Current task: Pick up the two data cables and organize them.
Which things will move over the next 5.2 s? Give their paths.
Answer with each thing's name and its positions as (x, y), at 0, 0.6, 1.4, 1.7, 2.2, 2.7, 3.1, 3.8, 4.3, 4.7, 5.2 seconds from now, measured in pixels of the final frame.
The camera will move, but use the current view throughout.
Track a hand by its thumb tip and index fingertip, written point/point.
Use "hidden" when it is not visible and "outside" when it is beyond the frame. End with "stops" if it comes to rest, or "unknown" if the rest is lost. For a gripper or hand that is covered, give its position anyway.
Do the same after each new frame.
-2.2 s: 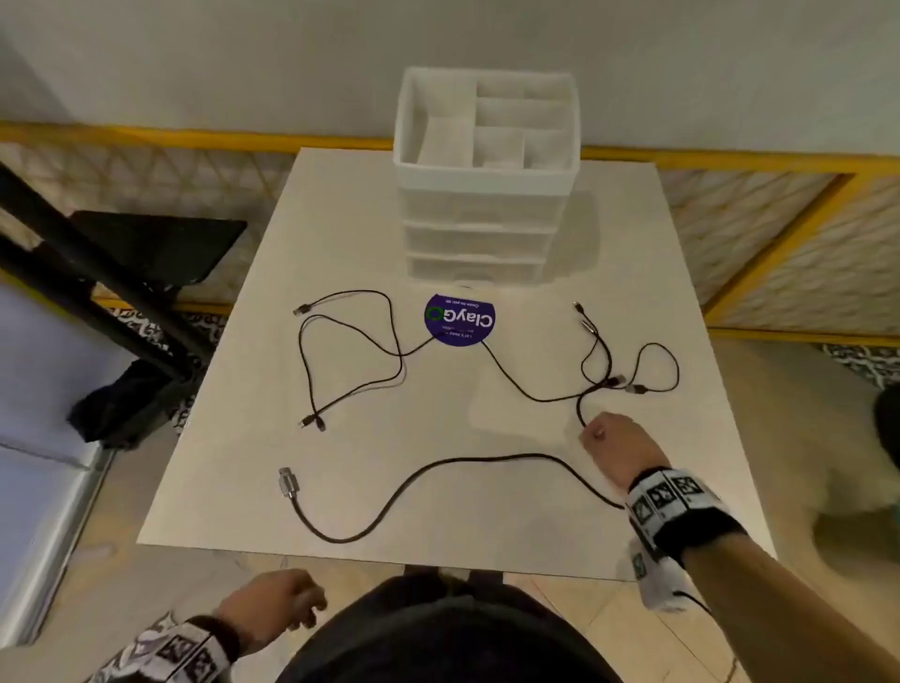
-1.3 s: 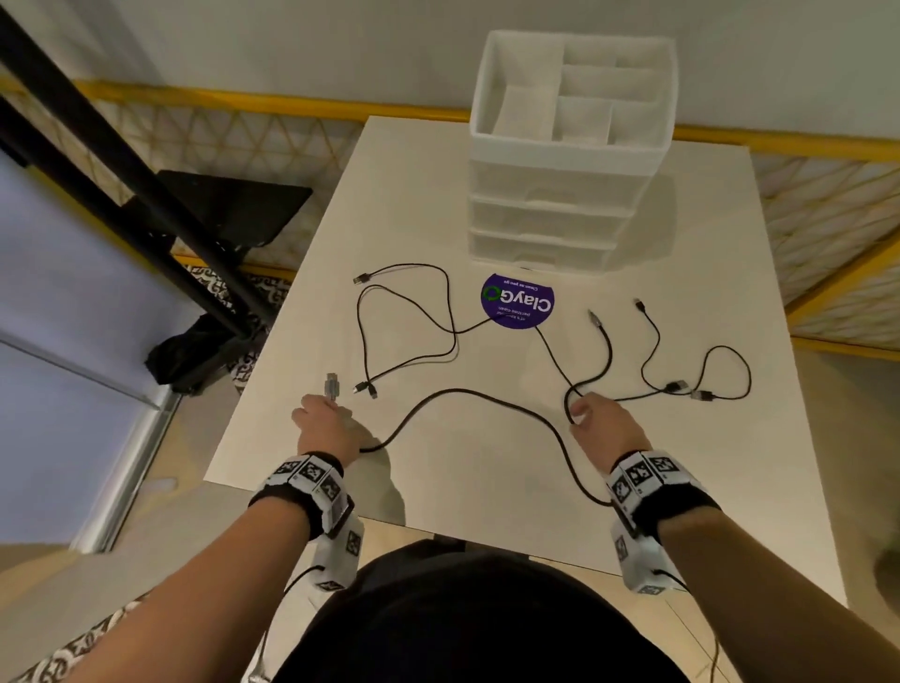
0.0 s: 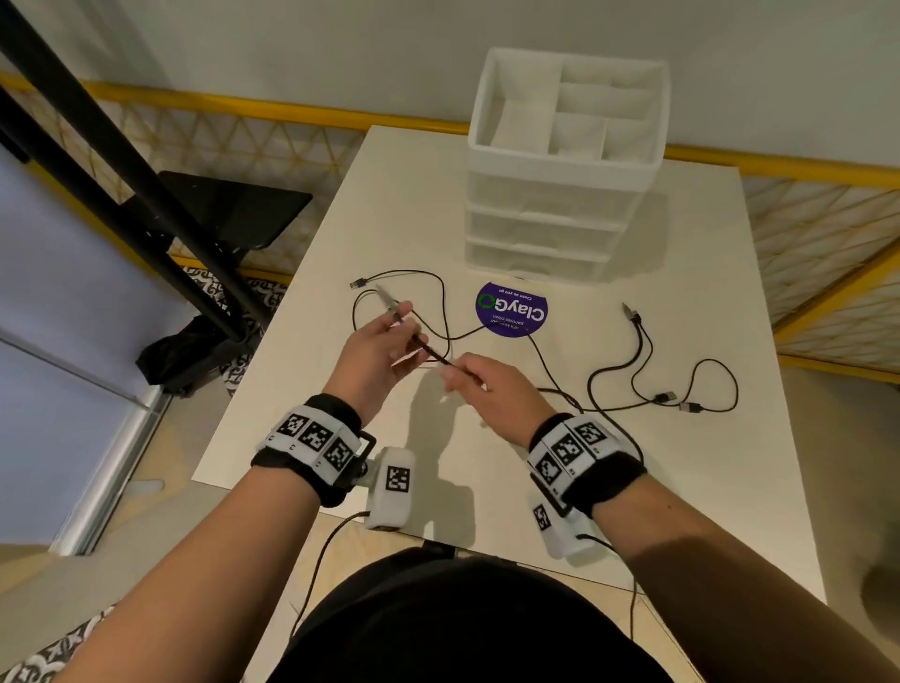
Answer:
black data cables: (457, 366) (426, 397) (435, 343) (452, 356) (484, 335) (540, 362) (548, 367) (560, 381) (559, 366) (550, 360) (540, 348)
left hand: (412, 323)/(416, 309) (345, 323)/(347, 327) (379, 252)/(404, 253) (366, 224)/(385, 219) (475, 227)/(489, 212) (521, 247)/(532, 268) (522, 239)/(523, 277) (548, 307)/(535, 319) (559, 256)/(581, 287) (518, 215)/(538, 221) (530, 209)/(544, 217)
right hand: (444, 368)/(448, 388) (448, 343)/(461, 367) (446, 329)/(436, 318) (493, 368)/(486, 363) (486, 288)/(475, 299) (588, 354)/(584, 358) (617, 412)/(619, 405) (633, 386)/(632, 372) (622, 278)/(606, 267) (605, 338)/(587, 331) (572, 306)/(566, 299)

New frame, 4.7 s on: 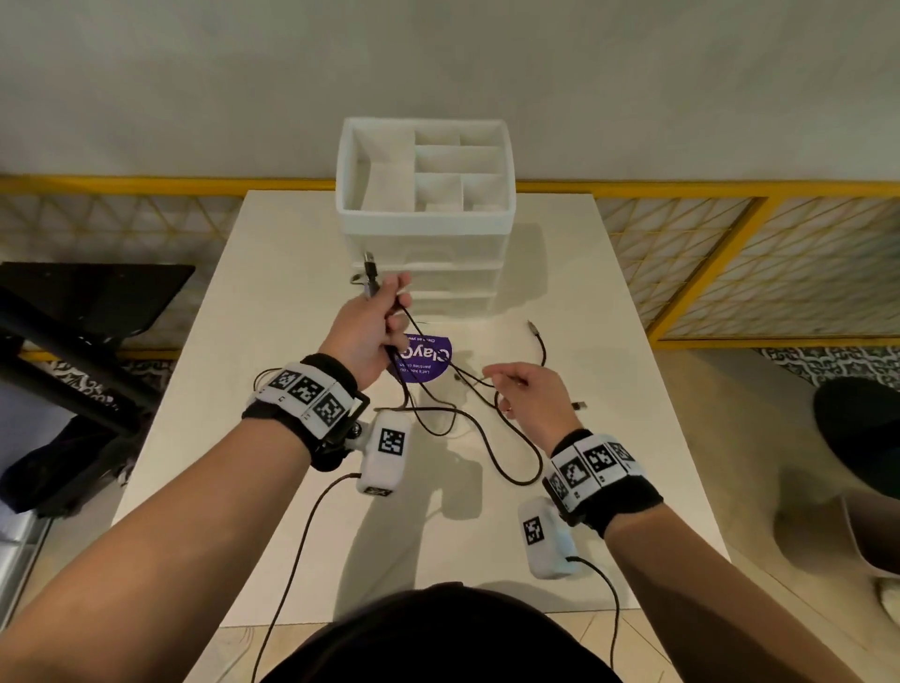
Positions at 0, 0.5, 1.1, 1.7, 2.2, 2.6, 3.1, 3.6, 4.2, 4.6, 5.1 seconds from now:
black data cables: (453, 406) (437, 399) (437, 402) (393, 419) (409, 424) (428, 407) (433, 397) (426, 389) (418, 374) (400, 349) (398, 334)
left hand: (393, 275)/(413, 278) (401, 271)/(415, 276) (353, 259)/(358, 291) (319, 366)/(331, 386) (363, 351)/(359, 373) (419, 345)/(414, 369) (408, 323)/(411, 337) (411, 298)/(414, 295) (394, 252)/(419, 283) (383, 229)/(387, 259) (326, 216)/(347, 246)
right hand: (499, 374)/(482, 371) (461, 351)/(457, 344) (450, 364)/(446, 362) (468, 373)/(457, 366) (467, 415)/(482, 391) (472, 326)/(461, 339) (512, 314)/(494, 323) (439, 323)/(430, 330) (417, 327)/(403, 337) (390, 335)/(385, 355) (393, 323)/(418, 367)

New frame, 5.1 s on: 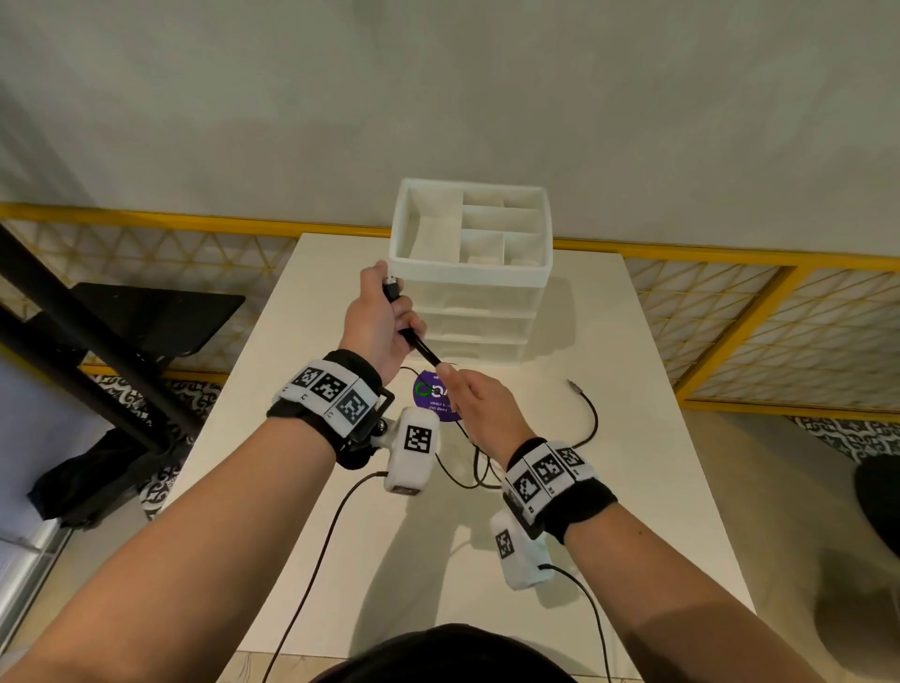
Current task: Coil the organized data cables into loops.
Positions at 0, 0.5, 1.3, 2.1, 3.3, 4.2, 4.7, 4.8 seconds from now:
black data cables: (442, 372) (455, 329) (470, 284) (480, 310) (457, 281) (408, 269) (412, 258) (405, 253)
left hand: (387, 264)/(404, 290) (371, 311)/(377, 318) (438, 304)/(448, 338) (491, 329)/(483, 357) (448, 297)/(454, 323) (405, 273)/(420, 296) (414, 262)/(428, 286) (405, 253)/(421, 278)
right hand: (437, 361)/(456, 404) (488, 320)/(487, 352) (499, 291)/(502, 294) (520, 241)/(509, 273) (487, 272)/(483, 256) (435, 346)/(436, 350) (426, 344)/(429, 338) (413, 353)/(402, 355)

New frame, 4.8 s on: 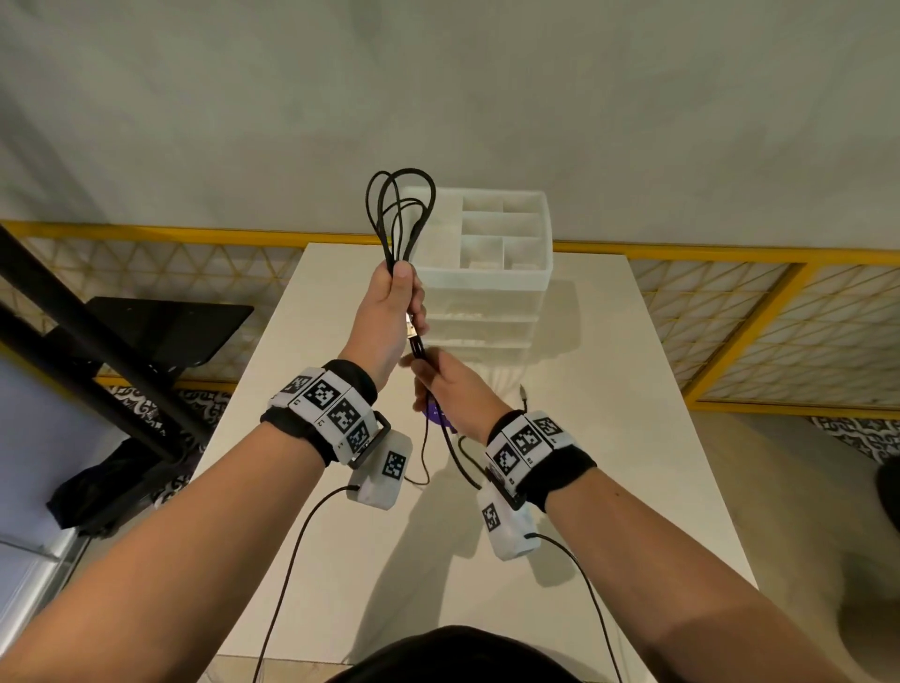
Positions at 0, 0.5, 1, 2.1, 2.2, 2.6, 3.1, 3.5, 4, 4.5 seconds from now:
black data cables: (404, 260) (418, 291) (449, 348) (438, 362) (435, 364) (444, 351) (416, 316) (436, 330) (442, 338) (437, 348)
left hand: (403, 261)/(419, 285) (411, 303)/(414, 316) (465, 368)/(442, 375) (453, 384)/(439, 393) (453, 387)/(445, 392) (456, 343)/(449, 379) (402, 320)/(404, 352) (432, 328)/(432, 355) (449, 363)/(427, 354) (425, 375)/(413, 369)
right hand: (414, 359)/(403, 361) (462, 331)/(459, 348) (468, 314)/(458, 299) (443, 344)/(458, 344) (444, 348)/(453, 342) (445, 343)/(448, 329) (477, 334)/(473, 344) (464, 321)/(451, 340) (463, 320)/(428, 340) (459, 311)/(434, 358)

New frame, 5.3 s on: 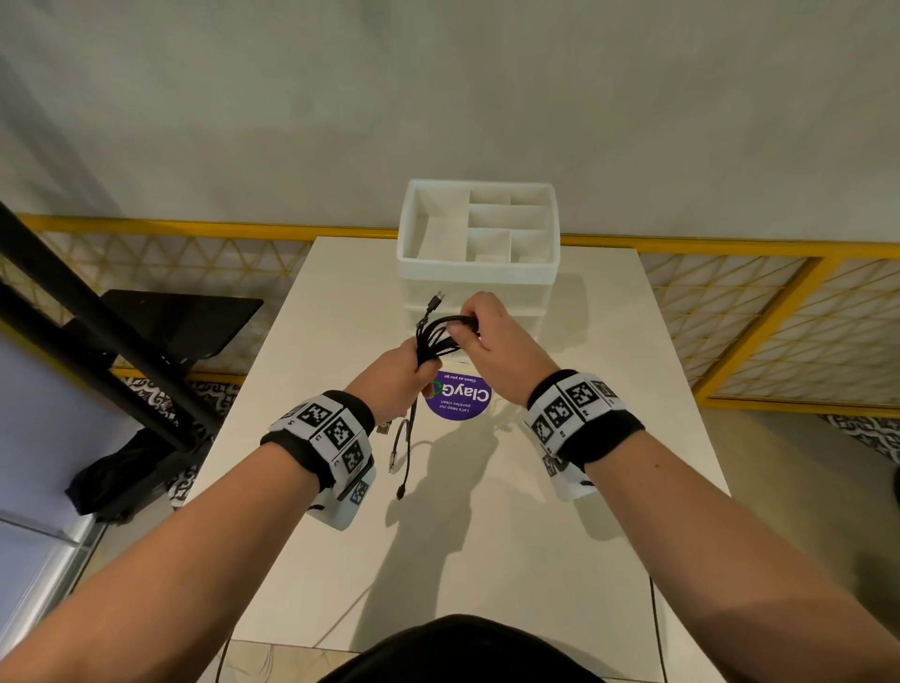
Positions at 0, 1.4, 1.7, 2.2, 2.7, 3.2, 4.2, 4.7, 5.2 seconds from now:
black data cables: (436, 342) (453, 343) (458, 359) (455, 362) (438, 301) (417, 265) (451, 332) (452, 339) (424, 312)
left hand: (435, 360)/(434, 364) (445, 334)/(442, 359) (450, 349)/(440, 369) (459, 351)/(441, 386) (430, 301)/(432, 327) (413, 260)/(420, 287) (451, 331)/(433, 351) (452, 345)/(439, 367) (424, 325)/(418, 340)
right hand: (454, 322)/(462, 323) (471, 305)/(455, 292) (452, 394)/(439, 329) (457, 368)/(469, 362) (453, 350)/(471, 275) (406, 432)/(399, 408) (450, 354)/(447, 363) (441, 359)/(433, 346) (461, 342)/(457, 355)

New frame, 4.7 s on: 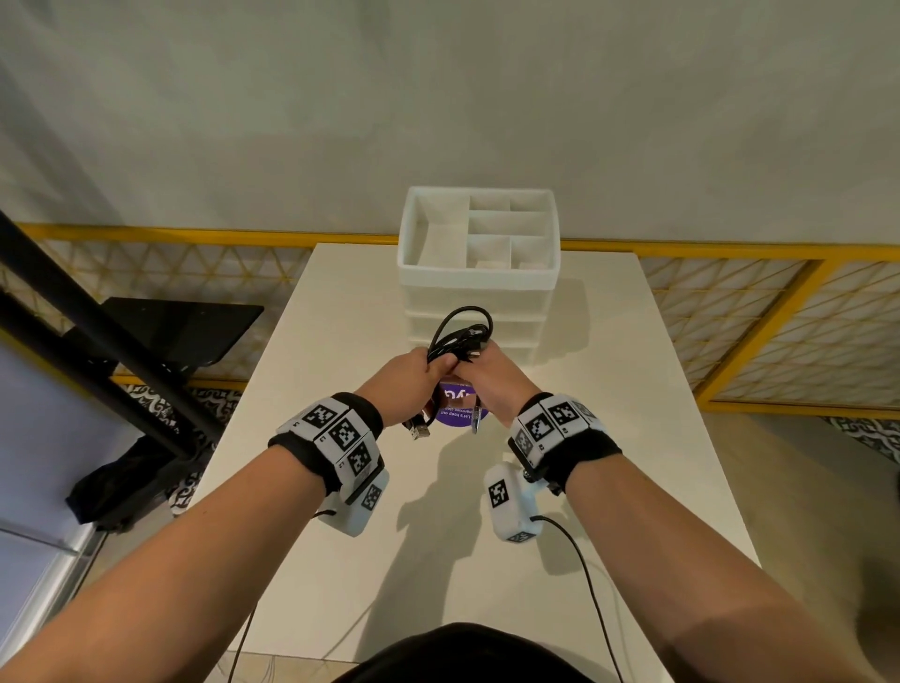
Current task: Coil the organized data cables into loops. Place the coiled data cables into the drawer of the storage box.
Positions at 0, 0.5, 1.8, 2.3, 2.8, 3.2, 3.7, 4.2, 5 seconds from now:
black data cables: (453, 346) (425, 319) (475, 349) (471, 371) (465, 340) (495, 340) (506, 366) (498, 354) (519, 421)
translucent plastic drawer: (506, 356) (506, 356) (506, 356) (506, 356) (506, 356) (506, 356) (506, 356) (456, 346) (466, 376)
left hand: (453, 352)/(441, 374) (425, 333)/(419, 347) (475, 355)/(454, 395) (487, 395)/(477, 399) (472, 362)/(469, 382) (468, 373)/(470, 377) (436, 283)/(437, 262) (428, 260)/(441, 259) (421, 275)/(439, 263)
right hand: (443, 366)/(435, 353) (462, 349)/(458, 362) (464, 325)/(445, 340) (489, 302)/(483, 345) (455, 341)/(428, 357) (482, 343)/(475, 355) (488, 352)/(487, 358) (476, 338)/(469, 334) (507, 407)/(501, 410)

